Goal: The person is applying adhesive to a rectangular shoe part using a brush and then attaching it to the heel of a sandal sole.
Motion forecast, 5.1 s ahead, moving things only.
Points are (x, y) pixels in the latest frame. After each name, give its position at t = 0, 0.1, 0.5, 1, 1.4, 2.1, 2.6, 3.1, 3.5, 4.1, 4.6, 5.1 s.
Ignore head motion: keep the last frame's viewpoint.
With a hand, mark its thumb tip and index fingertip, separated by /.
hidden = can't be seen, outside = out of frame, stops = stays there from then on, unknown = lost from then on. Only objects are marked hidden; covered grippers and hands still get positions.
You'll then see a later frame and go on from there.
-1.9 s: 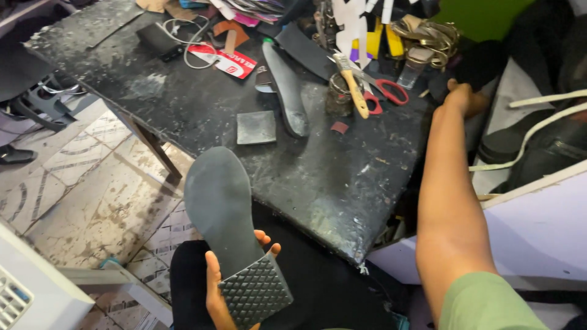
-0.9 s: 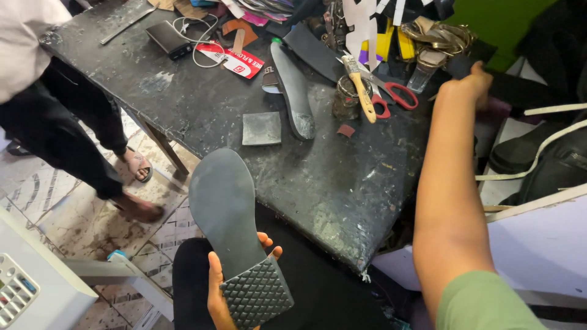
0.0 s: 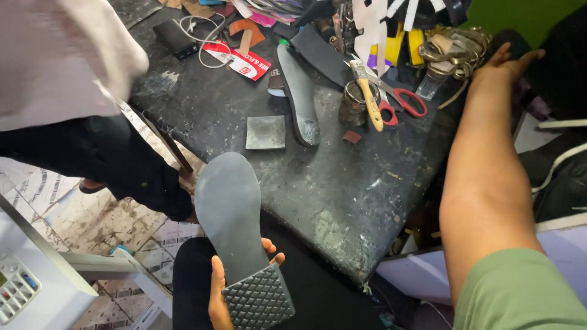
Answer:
black sandal with quilted heel piece: (238, 238) (237, 237) (238, 238) (241, 235) (238, 229) (219, 237) (181, 161) (195, 71) (165, 77) stops
black sandal with smooth sole: (297, 93) (297, 93) (297, 93) (297, 93) (297, 93) (297, 93) (297, 93) (297, 93) (297, 93) (297, 81) (271, 74) (174, 218)
flat black shoe sole: (510, 48) (511, 48) (517, 72) (513, 75) stops
left hand: (211, 258)/(253, 239) (209, 259)/(251, 239) (211, 260)/(252, 239) (220, 251)/(261, 233) (228, 234)/(267, 216) (264, 252)/(252, 209) (203, 176)/(196, 159) (178, 65)/(178, 81) (203, 74)/(195, 63) (289, 74)/(286, 87) (255, 72)/(251, 94) (149, 224)/(190, 200)
right hand: (546, 50)/(512, 59) (543, 48)/(514, 54) (520, 54)/(490, 65) (509, 68)/(500, 70) (380, 168)/(385, 168) (283, 251)/(290, 230) (329, 188)/(324, 191) (328, 185)/(325, 189) (326, 185)/(323, 189) (325, 185)/(323, 190) (328, 185)/(326, 190) (312, 177)/(312, 179)

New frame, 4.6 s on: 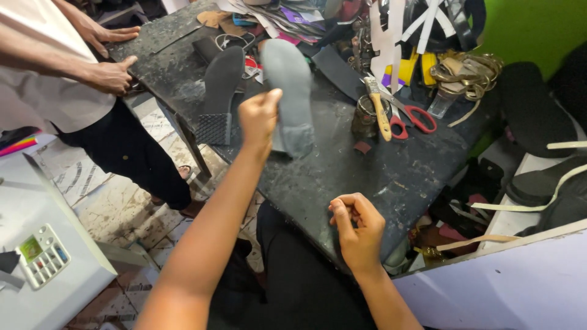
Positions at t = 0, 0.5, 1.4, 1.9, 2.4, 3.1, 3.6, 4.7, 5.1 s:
black sandal with smooth sole: (290, 96) (192, 217) (208, 247) (184, 239) (209, 235) (227, 227) (230, 223) (233, 222) (219, 223)
square quilted rubber heel piece: (282, 139) (282, 139) (273, 137) (253, 202) (271, 248) (291, 244) (296, 268) (264, 275) (259, 269)
left hand: (276, 93)/(271, 113) (169, 221)/(206, 203) (182, 250)/(228, 235) (167, 250)/(219, 234) (230, 258)/(236, 227) (258, 254)/(252, 232) (258, 260)/(260, 240) (224, 268)/(253, 232) (207, 263)/(270, 236)
right hand: (334, 201)/(332, 206) (319, 192)/(319, 194) (272, 158)/(286, 106) (263, 242)/(280, 138) (271, 291)/(308, 186) (341, 217)/(289, 247) (319, 241)/(277, 254) (270, 306)/(269, 232) (270, 296)/(297, 215)

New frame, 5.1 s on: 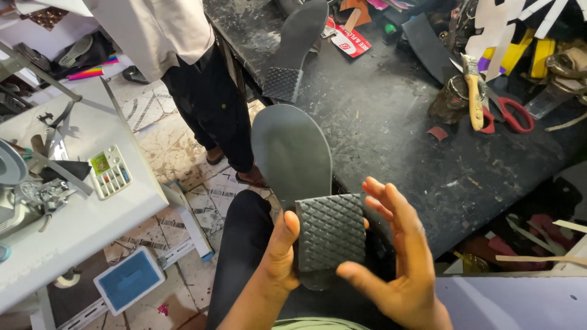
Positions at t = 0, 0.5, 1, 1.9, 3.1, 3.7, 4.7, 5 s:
black sandal with smooth sole: (297, 180) (287, 177) (307, 189) (294, 183) (281, 166) (278, 157) (273, 152) (270, 149)
square quilted rubber heel piece: (330, 232) (321, 214) (334, 248) (342, 222) (345, 215) (324, 225) (331, 235) (325, 232)
left hand: (286, 214)/(342, 204) (276, 189)/(323, 191) (292, 234)/(338, 209) (307, 225)/(330, 196) (245, 167)/(307, 150) (241, 158)/(301, 133) (231, 163)/(304, 132) (230, 164)/(305, 132)
right hand: (342, 260)/(391, 186) (383, 226)/(384, 205) (376, 227)/(381, 201) (315, 262)/(365, 190) (328, 249)/(379, 193) (312, 259)/(370, 201) (312, 264)/(368, 215) (308, 261)/(362, 211)

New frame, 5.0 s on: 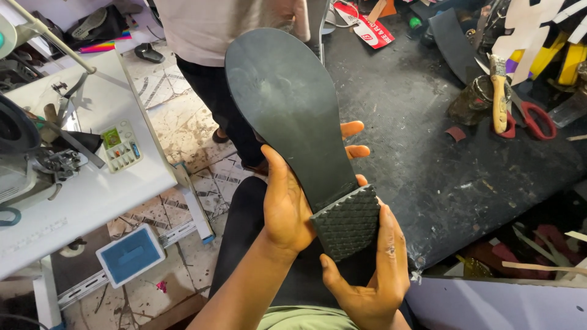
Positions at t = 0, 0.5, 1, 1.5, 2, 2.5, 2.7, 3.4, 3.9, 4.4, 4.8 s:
black sandal with smooth sole: (301, 134) (315, 137) (302, 163) (304, 176) (316, 178) (284, 172) (276, 170) (289, 159) (292, 150) (321, 136) (325, 129)
square quilted rubber heel piece: (347, 224) (351, 222) (354, 192) (375, 231) (376, 227) (462, 217) (470, 211) (351, 225) (344, 231) (357, 235) (359, 238)
left hand: (260, 145)/(338, 119) (290, 168)/(349, 156) (332, 195)/(335, 167) (309, 182)/(334, 173) (351, 216)/(357, 185) (285, 180)/(317, 163) (231, 173)/(298, 145) (259, 164)/(305, 137) (274, 166)/(317, 136) (294, 153)/(350, 132) (297, 149)/(353, 128)
right hand: (326, 251)/(388, 205) (336, 255)/(405, 196) (375, 228)/(420, 178) (408, 212)/(398, 190) (392, 218)/(401, 191) (463, 239)/(470, 187) (508, 234)/(473, 183) (332, 249)/(370, 200) (316, 251)/(371, 206) (322, 254)/(386, 219) (323, 255)/(389, 224)

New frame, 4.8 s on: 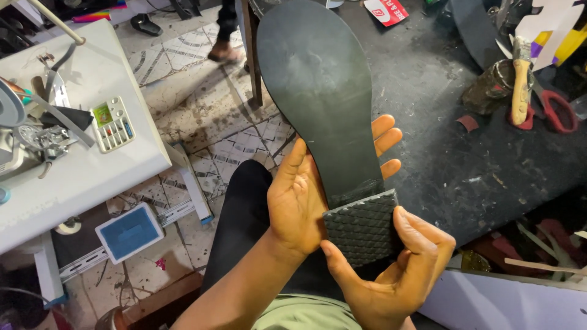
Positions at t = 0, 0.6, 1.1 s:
right hand: (323, 245)/(395, 216) (319, 243)/(402, 203) (317, 256)/(397, 205)

